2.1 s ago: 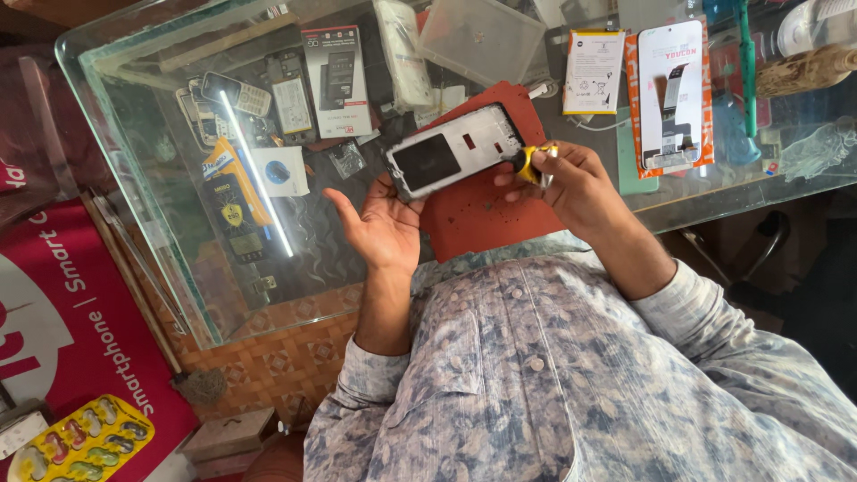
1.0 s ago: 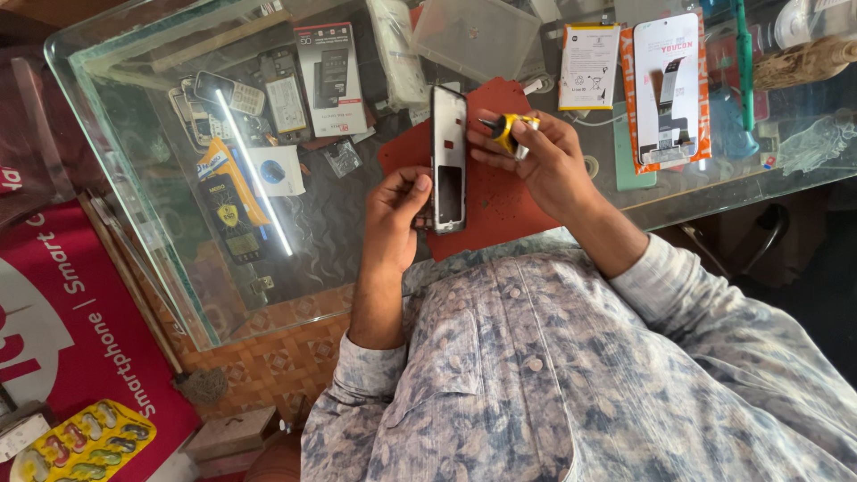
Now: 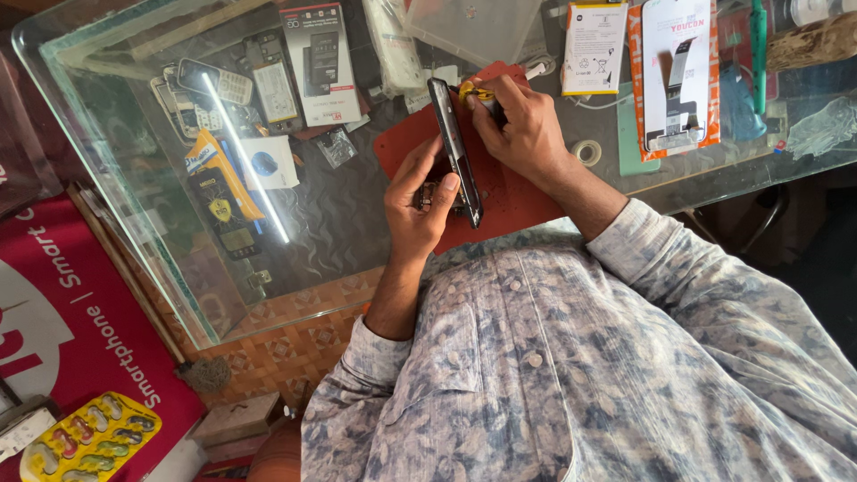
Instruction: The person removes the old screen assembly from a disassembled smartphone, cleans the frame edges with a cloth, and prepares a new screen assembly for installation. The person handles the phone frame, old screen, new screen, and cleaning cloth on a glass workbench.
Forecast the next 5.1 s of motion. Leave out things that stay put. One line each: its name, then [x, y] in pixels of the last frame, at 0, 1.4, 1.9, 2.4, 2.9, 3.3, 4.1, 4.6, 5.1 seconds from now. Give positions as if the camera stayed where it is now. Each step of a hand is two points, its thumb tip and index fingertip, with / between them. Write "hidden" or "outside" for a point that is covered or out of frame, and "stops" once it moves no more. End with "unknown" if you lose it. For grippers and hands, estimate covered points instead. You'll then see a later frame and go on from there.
yellow glue tube: [478, 96] [478, 104] [478, 110] [481, 116] [484, 125] [485, 130] [488, 142] [491, 149] [494, 160]
right hand: [473, 103]/[477, 85] [471, 109]/[478, 95] [473, 115]/[478, 101] [476, 122]/[481, 108] [480, 130]/[483, 115] [481, 137]/[485, 124] [486, 148]/[490, 135] [489, 158]/[492, 142] [492, 168]/[494, 151]

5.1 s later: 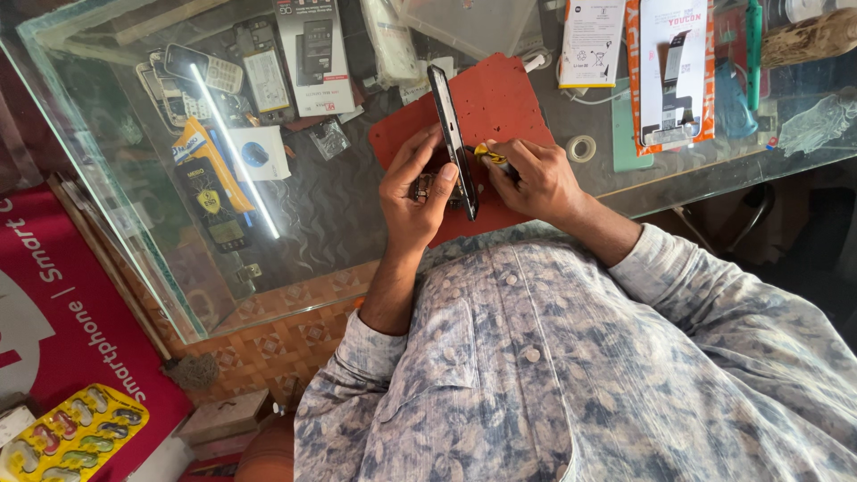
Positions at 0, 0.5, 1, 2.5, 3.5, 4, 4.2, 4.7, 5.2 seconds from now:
yellow glue tube: [491, 157] [496, 168] [498, 177] [506, 208] [488, 122] stops
right hand: [490, 165]/[492, 148] [494, 176]/[496, 158] [496, 187]/[498, 171] [504, 214]/[503, 199] [481, 126]/[490, 113] [477, 124]/[486, 111] stops

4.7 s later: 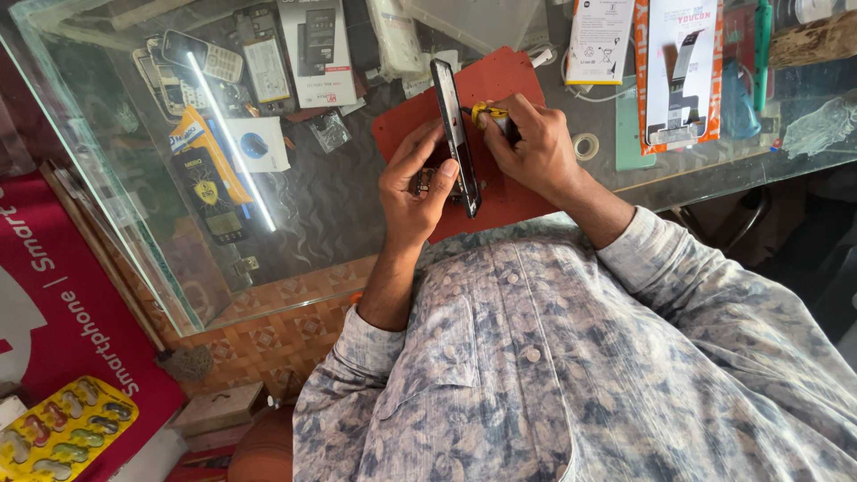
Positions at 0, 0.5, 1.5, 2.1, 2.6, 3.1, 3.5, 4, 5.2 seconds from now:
phone frame with silver plate: [455, 138] [454, 137] [431, 124] [427, 123] [412, 122] [416, 115] stops
yellow glue tube: [490, 116] [494, 120] [527, 179] [507, 193] [551, 161] [512, 183] [505, 178] [506, 176] [513, 171]
left hand: [453, 161]/[444, 124] [450, 160]/[441, 124] [419, 167]/[411, 138] [418, 169]/[409, 139] [399, 170]/[394, 127] [410, 171]/[400, 144] [413, 171]/[403, 146] stops
right hand: [485, 119]/[494, 105] [487, 121]/[492, 106] [526, 175]/[528, 170] [501, 194]/[511, 188] [546, 159]/[548, 169] [506, 184]/[513, 176] [500, 179]/[504, 166] [502, 177]/[506, 165] [507, 168]/[515, 165]

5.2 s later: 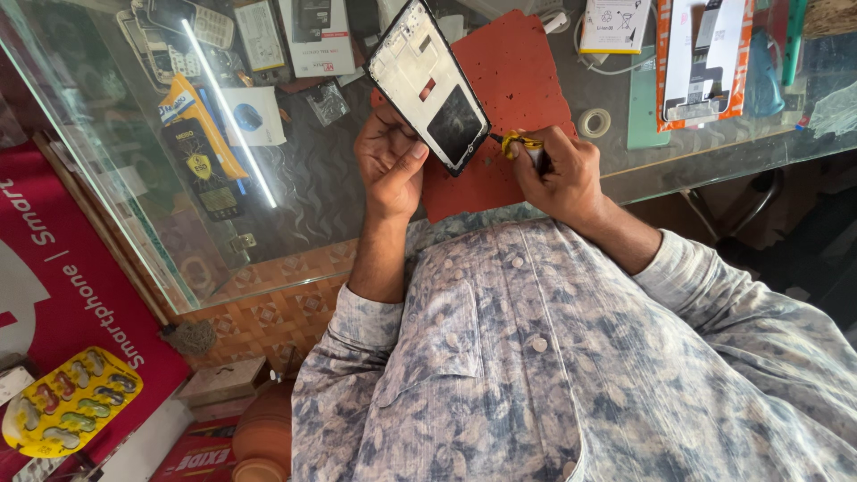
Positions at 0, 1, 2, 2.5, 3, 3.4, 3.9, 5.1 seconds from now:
phone frame with silver plate: [427, 86] [427, 86] [413, 89] [409, 94] [396, 90] stops
yellow glue tube: [522, 147] [525, 141] [591, 81] [581, 89] [543, 113] [452, 163] [439, 182] [468, 196]
small white glue cap: [556, 23] [556, 23] [556, 23] [556, 23] [556, 23] [556, 23] [546, 45] [507, 185]
left hand: [421, 149]/[409, 123] [422, 150]/[410, 121] [383, 142]/[383, 94] [344, 117]/[368, 78] [318, 116]/[353, 91] [463, 140]/[475, 121] [481, 153]/[450, 118] [485, 168]/[478, 133]
right hand: [517, 144]/[525, 141] [518, 138]/[528, 136] [606, 73]/[592, 85] [597, 90]/[582, 84] [549, 129]/[548, 106] [499, 158]/[490, 140] [554, 60]/[551, 44] [510, 195]/[516, 173]

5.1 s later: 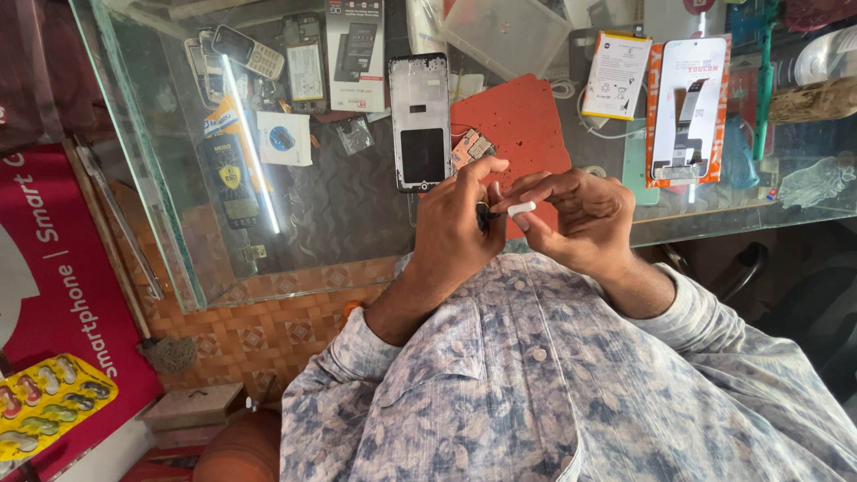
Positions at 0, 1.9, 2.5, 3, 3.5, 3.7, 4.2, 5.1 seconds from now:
phone frame with silver plate: [420, 123] [420, 123] [420, 123] [444, 94] [456, 96] [459, 96] [453, 95] [442, 120]
new screen assembly with flex cable: [688, 110] [688, 110] [688, 110] [688, 110] [688, 110] [706, 83] [720, 87] [466, 47]
left hand: [500, 194]/[499, 162] [375, 190]/[353, 166] [381, 204]/[388, 183] [405, 175]/[414, 150] [440, 190]/[429, 153] [431, 189]/[432, 156] [399, 182]/[423, 157] [361, 196]/[402, 169]
right hand: [522, 218]/[530, 199] [740, 39]/[757, 5] [489, 168]/[496, 113] [479, 175]/[488, 130] [624, 122]/[643, 98] [662, 131]/[734, 98] [674, 133]/[729, 104] [479, 83]/[487, 39]

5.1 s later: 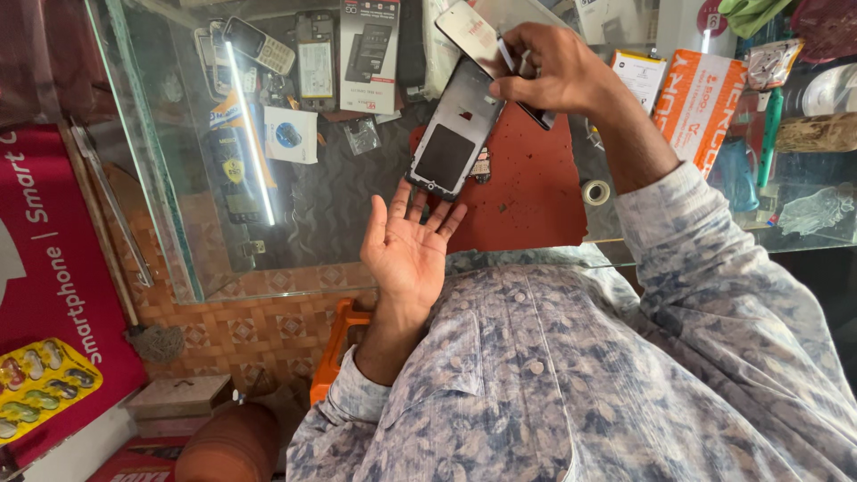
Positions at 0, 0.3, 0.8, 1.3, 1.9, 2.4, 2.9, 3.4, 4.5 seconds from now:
phone frame with silver plate: [458, 127] [462, 140] [476, 152] [476, 147] [491, 133] [498, 123] [505, 120] [509, 118] [528, 99]
new screen assembly with flex cable: [493, 60] [517, 83] [570, 119] [587, 118] [656, 123] [749, 112] [792, 127] [762, 134] [740, 116]
small phone circuit board: [481, 165] hidden hidden hidden hidden hidden hidden hidden [509, 142]
left hand: [374, 199]/[415, 174] [369, 193]/[406, 162] [370, 186]/[412, 151] [348, 174]/[417, 141] [438, 173]/[432, 117] [491, 177]/[437, 96] [499, 172]/[427, 88] [503, 170]/[434, 83] [518, 155]/[477, 67]
right hand: [497, 92]/[507, 49] [517, 115]/[525, 81] [552, 136]/[541, 118] [569, 131]/[557, 108] [658, 126]/[611, 94] [728, 142]/[639, 98] [644, 228]/[647, 109] [662, 177]/[646, 108] [729, 140]/[650, 98]

